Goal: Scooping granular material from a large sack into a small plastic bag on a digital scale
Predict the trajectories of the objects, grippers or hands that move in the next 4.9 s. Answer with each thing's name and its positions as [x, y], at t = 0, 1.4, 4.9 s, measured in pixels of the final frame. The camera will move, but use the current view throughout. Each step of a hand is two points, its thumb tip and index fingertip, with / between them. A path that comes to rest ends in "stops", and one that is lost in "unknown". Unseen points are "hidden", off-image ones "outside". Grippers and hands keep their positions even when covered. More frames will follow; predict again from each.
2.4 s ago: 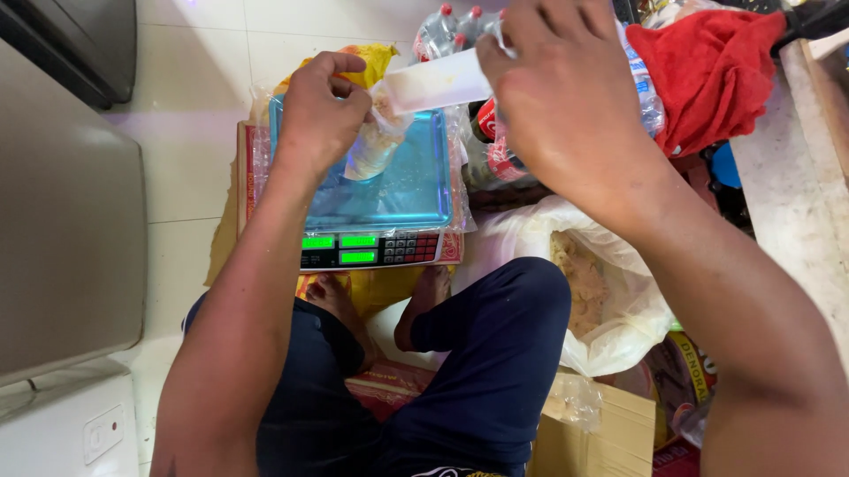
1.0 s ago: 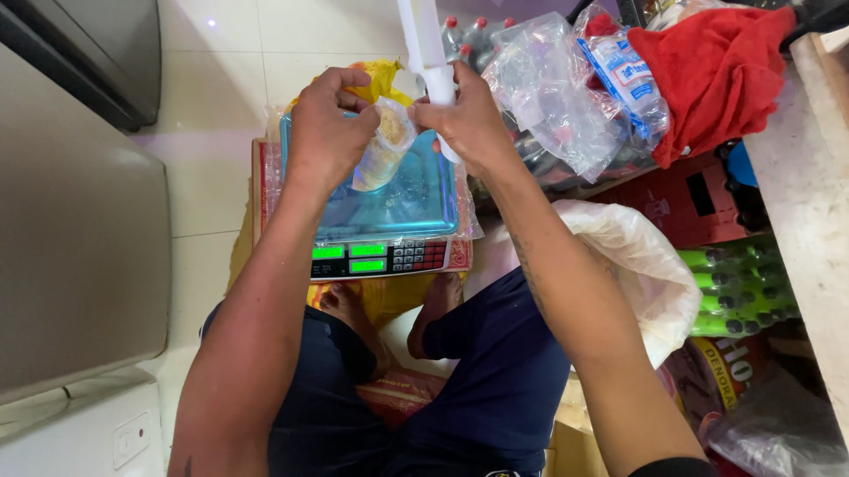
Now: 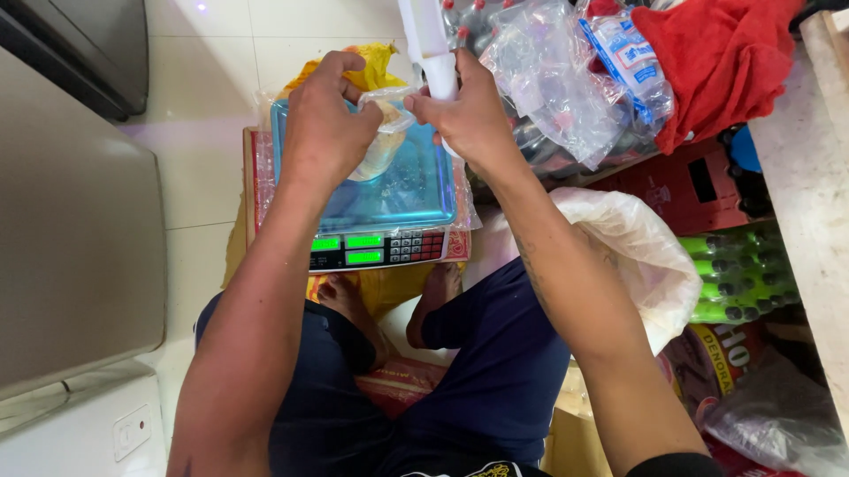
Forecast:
white plastic scoop: [432, 48] [471, 51] [602, 270]
left hand: [367, 112]/[358, 68] [370, 84]/[354, 62] [302, 116]/[303, 73]
right hand: [408, 103]/[425, 78] [451, 110]/[467, 92] [610, 303]/[623, 289]

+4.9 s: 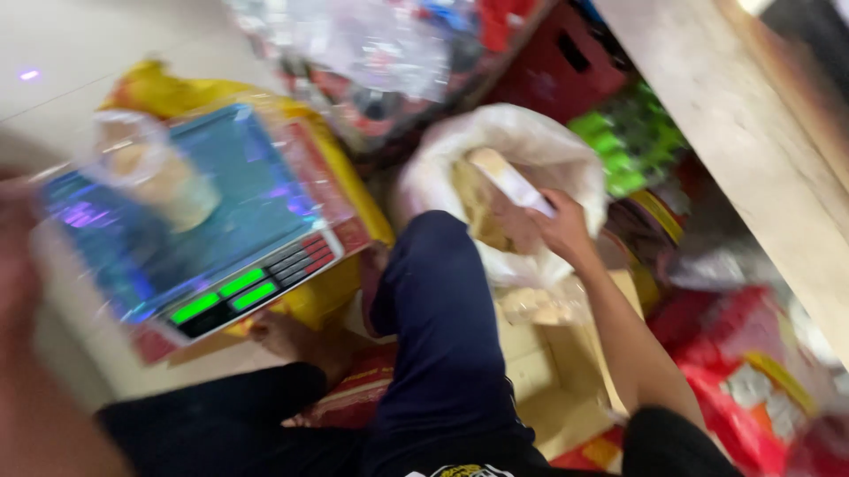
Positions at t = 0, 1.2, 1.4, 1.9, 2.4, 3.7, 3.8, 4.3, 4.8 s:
white plastic scoop: [511, 183] [168, 123] [162, 126] [126, 130] [103, 118] [464, 142] [505, 173] [502, 203] [498, 231]
small clear plastic bag of granules: [157, 175] [171, 187] [165, 188] [159, 188] [157, 182] [160, 169] [160, 167] [157, 168] [166, 165]
left hand: [50, 191]/[7, 147] [88, 151]/[100, 155] [78, 148]/[89, 159] [74, 150]/[81, 148] [65, 149]/[71, 146] [110, 159]/[104, 154] [108, 157]/[104, 154] [98, 149]/[104, 152] [109, 145]/[113, 147]
right hand: [530, 213]/[539, 192] [226, 120]/[193, 78] [210, 107]/[197, 73] [152, 77]/[149, 64] [169, 83]/[119, 49] [497, 190]/[504, 154] [537, 203]/[548, 178] [506, 218]/[514, 213] [466, 145]/[471, 143]

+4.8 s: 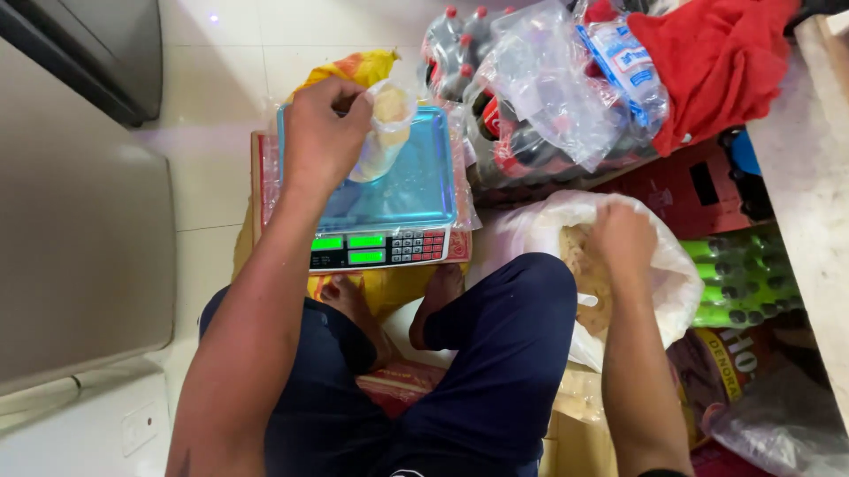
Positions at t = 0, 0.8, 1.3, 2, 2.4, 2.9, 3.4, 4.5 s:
left hand: [364, 102]/[361, 104] [349, 98]/[347, 95] [365, 104]/[351, 77] [188, 221]/[160, 176] [205, 343]/[180, 341] [181, 388]/[147, 385] [281, 362]/[268, 344] [290, 313]/[265, 300]
right hand: [589, 216]/[591, 216] [400, 90]/[400, 90] [388, 89]/[387, 75] [553, 248]/[549, 230] [541, 281]/[542, 261] [553, 305]/[554, 288] [551, 316]/[560, 288] [557, 293]/[577, 262]

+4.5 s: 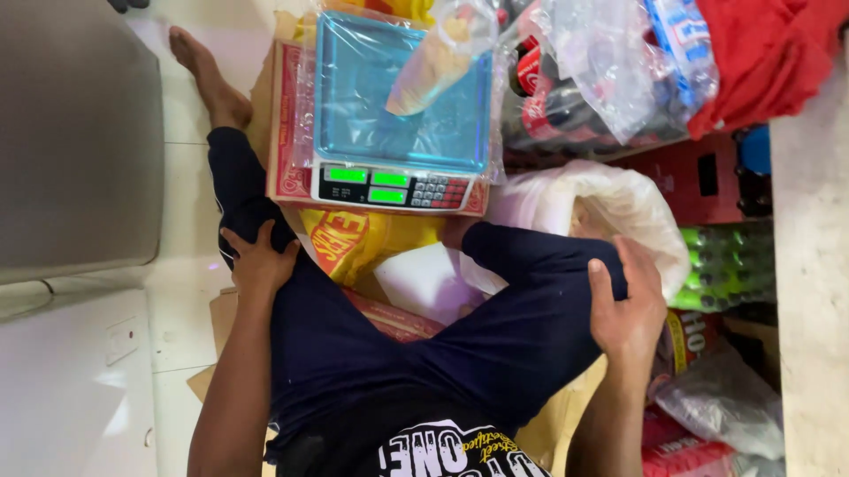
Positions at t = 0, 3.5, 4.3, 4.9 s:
left hand: [295, 242]/[268, 225] [251, 199]/[237, 199] [241, 99]/[239, 80] [238, 127]/[260, 105]
right hand: [586, 264]/[613, 236] [583, 262]/[585, 263] [579, 257]/[584, 257] [578, 238]/[583, 244]

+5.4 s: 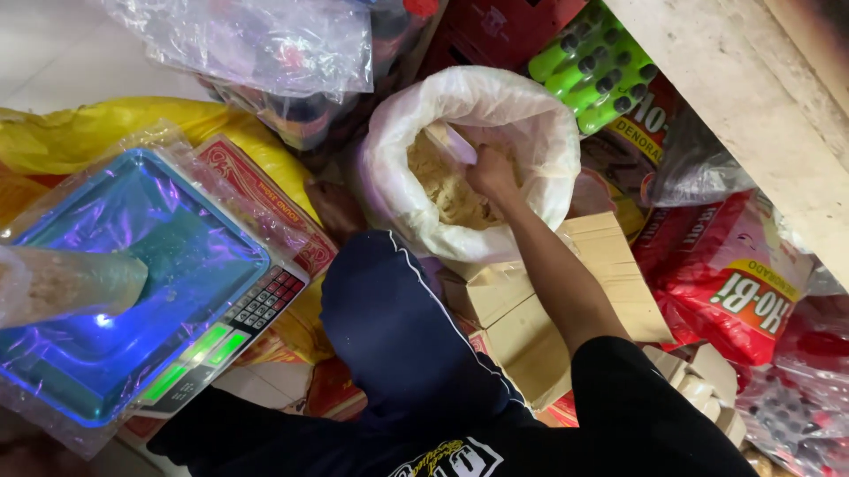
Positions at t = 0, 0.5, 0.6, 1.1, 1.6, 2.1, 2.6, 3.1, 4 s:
white plastic scoop: [454, 144] [464, 159] [469, 151] [352, 141] [47, 203] outside outside outside [139, 81]
small clear plastic bag of granules: [66, 284] [66, 284] [66, 284] [33, 253] [37, 266] [31, 278] [13, 271] [21, 268] [61, 244]
right hand: [466, 169]/[475, 160] [471, 185]/[483, 165] [475, 182]/[485, 157] [409, 180]/[397, 139] [144, 204]/[93, 158] [47, 200]/[14, 157] outside outside [232, 137]/[224, 84]

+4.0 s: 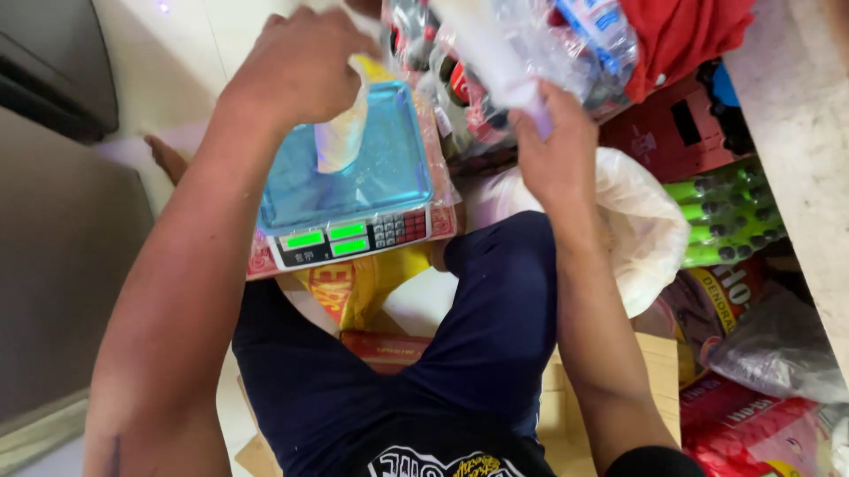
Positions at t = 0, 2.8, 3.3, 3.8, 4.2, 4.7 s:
white plastic scoop: [494, 56] [549, 208] [556, 222] [576, 232] [607, 202] [466, 101]
small clear plastic bag of granules: [341, 126] [324, 129] stops
right hand: [519, 115]/[538, 82] [547, 224]/[558, 212] [561, 249]/[570, 236] [584, 263]/[592, 250] [623, 246]/[637, 218] [517, 143]/[515, 96]

